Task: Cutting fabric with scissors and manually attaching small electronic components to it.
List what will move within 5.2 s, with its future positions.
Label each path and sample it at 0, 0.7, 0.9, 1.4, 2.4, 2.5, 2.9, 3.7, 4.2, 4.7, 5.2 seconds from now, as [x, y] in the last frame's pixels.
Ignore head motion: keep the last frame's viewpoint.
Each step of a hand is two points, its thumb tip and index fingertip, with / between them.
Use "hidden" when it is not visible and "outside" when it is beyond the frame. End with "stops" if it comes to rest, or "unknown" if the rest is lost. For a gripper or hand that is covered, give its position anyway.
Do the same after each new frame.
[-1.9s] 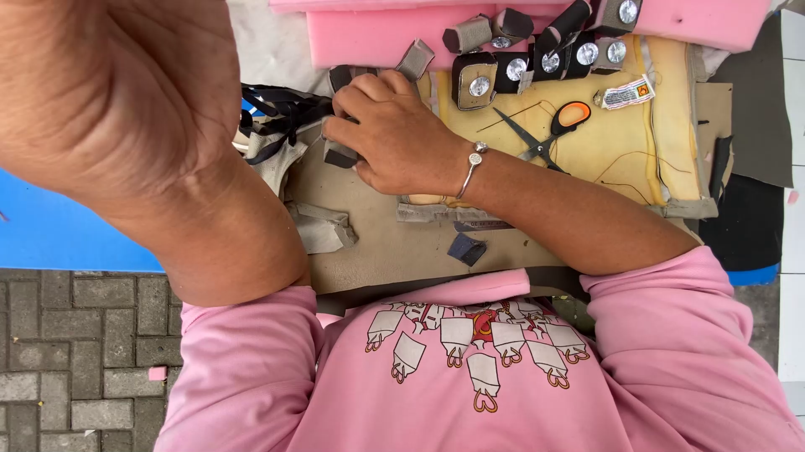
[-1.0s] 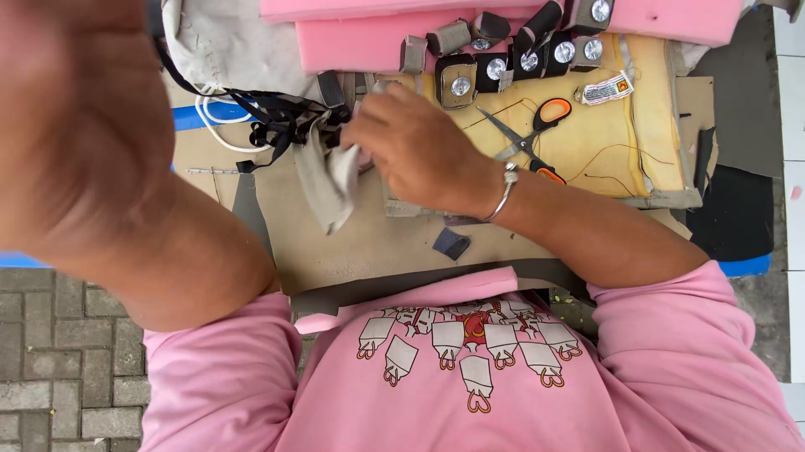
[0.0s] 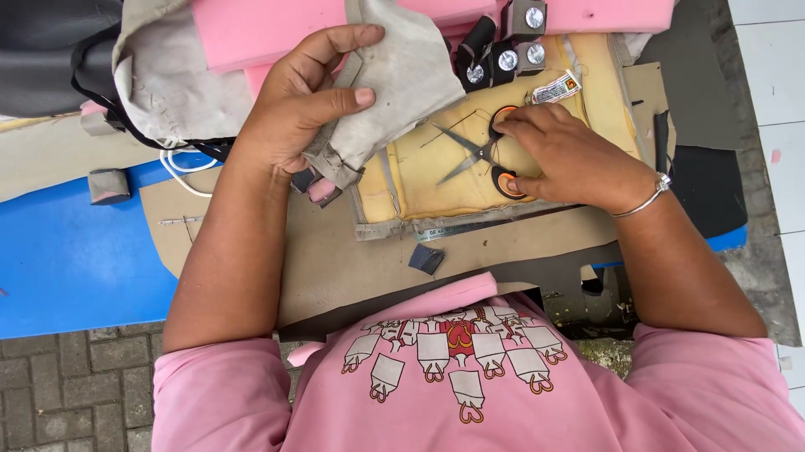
light grey fabric piece: [390, 88] [395, 82] [393, 99] [400, 129] [400, 129] [407, 141] [385, 42] [352, 42] [345, 45] [333, 52] [329, 54]
black and orange scissors: [484, 153] [532, 98] [523, 87] [497, 101] [505, 124] [488, 113] [494, 48] [412, 103] [419, 105] [415, 103] [411, 110]
left hand: [373, 98]/[373, 36] [360, 118]/[372, 35] [354, 140]/[374, 60] [358, 159]/[389, 87] [346, 164]/[389, 86] [353, 175]/[397, 99] [274, 38]/[355, 15] [378, 65]/[360, 50] [389, 79]/[370, 68] [383, 77]/[368, 69] [384, 78]/[377, 81]
right hand: [507, 186]/[498, 126] [563, 127]/[535, 87] [565, 109]/[528, 83] [534, 123]/[491, 109] [547, 132]/[493, 132] [530, 124]/[486, 117] [515, 64]/[487, 37] [414, 145]/[409, 106] [426, 143]/[412, 111] [419, 152]/[409, 122] [417, 152]/[413, 117]

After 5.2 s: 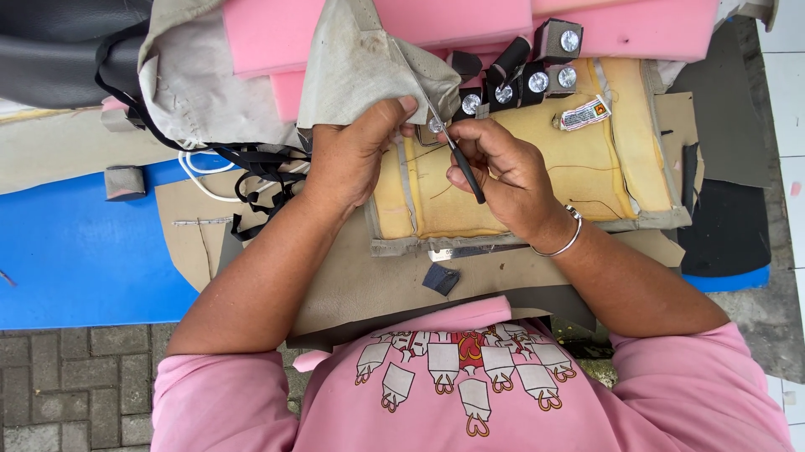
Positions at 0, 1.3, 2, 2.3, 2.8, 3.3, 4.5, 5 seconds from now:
light grey fabric piece: [365, 69] [360, 71] [369, 61] [377, 66] [389, 70] [398, 77] [422, 46] [433, 50]
black and orange scissors: [443, 129] [446, 133] [455, 131] [452, 130] [457, 135] [464, 130] [485, 118] [488, 110]
left hand: [420, 97]/[411, 99] [411, 109]/[395, 118] [395, 86]/[379, 57] [406, 93]/[390, 67] [418, 107]/[399, 71] [446, 115]/[414, 81] [430, 103]/[388, 38] [438, 113]/[396, 37]
right hand: [446, 172]/[444, 136] [450, 170]/[448, 137] [456, 164]/[451, 133] [453, 165]/[455, 124] [458, 163]/[449, 133] [458, 154]/[452, 123] [482, 140]/[469, 112] [483, 137]/[479, 106]

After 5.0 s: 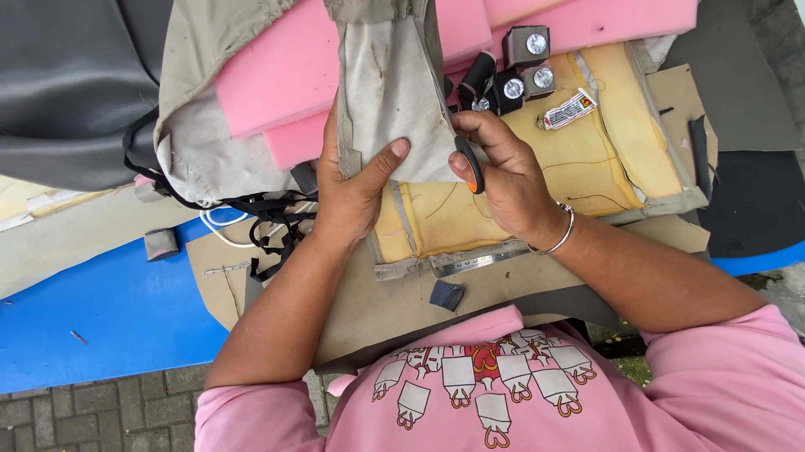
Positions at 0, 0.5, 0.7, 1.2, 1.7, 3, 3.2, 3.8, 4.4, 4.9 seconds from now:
light grey fabric piece: [390, 88] [408, 95] [419, 101] [373, 93] [361, 96] [351, 93] [347, 100] [327, 132] [329, 140] [331, 140]
black and orange scissors: [454, 132] [462, 122] [470, 106] [456, 110] [448, 120] [456, 109] [444, 113] [420, 144] stops
left hand: [404, 144]/[357, 82] [415, 152]/[370, 90] [416, 159]/[377, 95] [361, 117]/[346, 100] [331, 93]/[325, 89] [316, 89]/[314, 81] [305, 115]/[328, 91] [344, 122]/[385, 129] [371, 119]/[390, 128] [371, 102]/[381, 127]
right hand: [452, 158]/[446, 129] [455, 143]/[453, 114] [466, 131]/[463, 99] [458, 138]/[448, 112] [451, 145]/[438, 120] [461, 139]/[459, 105] [451, 143]/[444, 117] [425, 182]/[423, 151] [429, 173]/[417, 153] [430, 170]/[414, 151]

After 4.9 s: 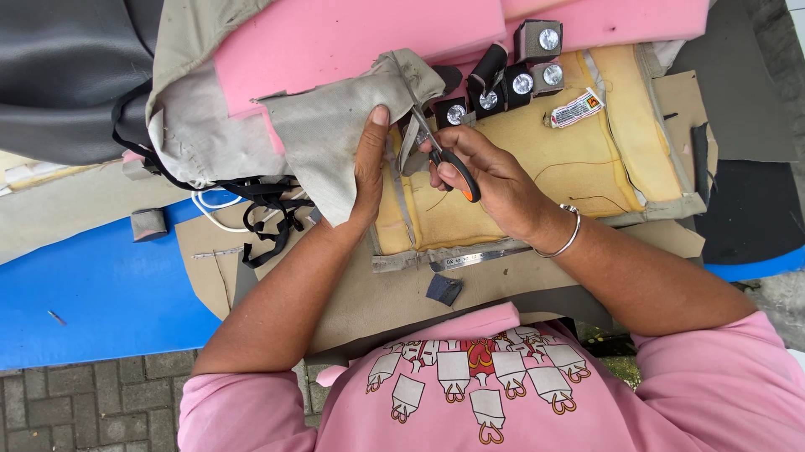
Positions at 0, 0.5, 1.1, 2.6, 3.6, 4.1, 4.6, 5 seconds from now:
light grey fabric piece: [337, 126] [352, 118] [350, 111] [331, 107] [348, 91] [309, 80] [315, 85] [321, 92]
black and orange scissors: [431, 138] [440, 131] [439, 130] [431, 132] [443, 121] [419, 149] [426, 147] [431, 146]
left hand: [382, 88]/[389, 115] [406, 100]/[381, 91] [412, 106]/[394, 90] [423, 90]/[411, 88] [402, 123]/[387, 104] [356, 92]/[358, 119] [369, 103]/[358, 87] [379, 112]/[368, 94]
right hand: [439, 163]/[422, 142] [446, 159]/[432, 137] [448, 158]/[435, 137] [451, 158]/[430, 146] [446, 156]/[437, 132] [429, 177]/[413, 156] [441, 179]/[428, 155] [449, 175]/[432, 155]

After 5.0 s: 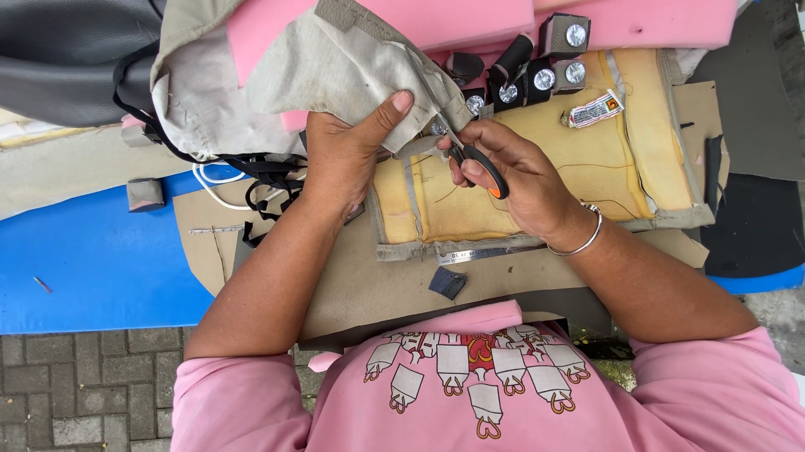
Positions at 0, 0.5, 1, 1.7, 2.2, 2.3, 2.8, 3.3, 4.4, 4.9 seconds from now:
light grey fabric piece: [346, 69] [339, 65] [341, 68] [359, 78] [365, 80] [363, 79] [363, 87] [374, 93] [377, 106] [361, 103]
left hand: [405, 95]/[394, 75] [375, 75]/[378, 63] [385, 81]/[376, 60] [411, 102]/[405, 81] [416, 108]/[406, 86] [414, 106]/[403, 87] [406, 97]/[390, 73] [420, 107]/[407, 90] [429, 108]/[408, 85] [389, 90]/[391, 104]
right hand: [470, 167]/[452, 145] [468, 169]/[451, 145] [462, 172]/[448, 145] [465, 172]/[449, 148] [460, 172]/[449, 135] [459, 168]/[443, 141] [462, 169]/[453, 151] [463, 173]/[455, 139] [461, 168]/[455, 142] [459, 174]/[435, 151]

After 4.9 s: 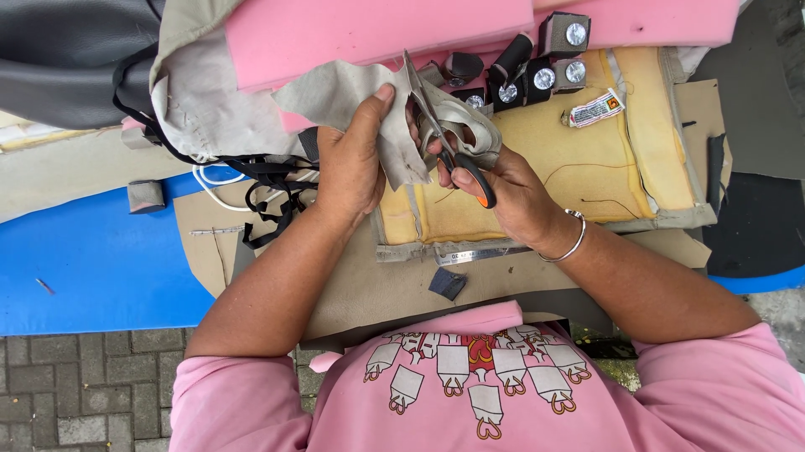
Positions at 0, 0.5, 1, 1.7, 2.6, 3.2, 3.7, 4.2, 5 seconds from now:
light grey fabric piece: [358, 103] [381, 112] [384, 114] [436, 146] [492, 81] [420, 76] [358, 41] [403, 62] [400, 69]
black and orange scissors: [440, 136] [442, 137] [450, 128] [490, 115] [494, 146] [469, 117] [442, 141] stops
left hand: [387, 89]/[389, 103] [424, 105]/[412, 90] [443, 120]/[424, 96] [447, 165]/[456, 129] [470, 220]/[474, 113] [393, 91]/[405, 90] [344, 62]/[304, 16] [410, 100]/[373, 42] [417, 105]/[369, 39]
right hand: [458, 173]/[434, 150] [449, 172]/[441, 149] [456, 170]/[449, 141] [474, 149]/[481, 103] [481, 134]/[489, 100] [459, 153]/[460, 119] [447, 181]/[435, 161] [454, 174]/[438, 151] [450, 176]/[439, 156]

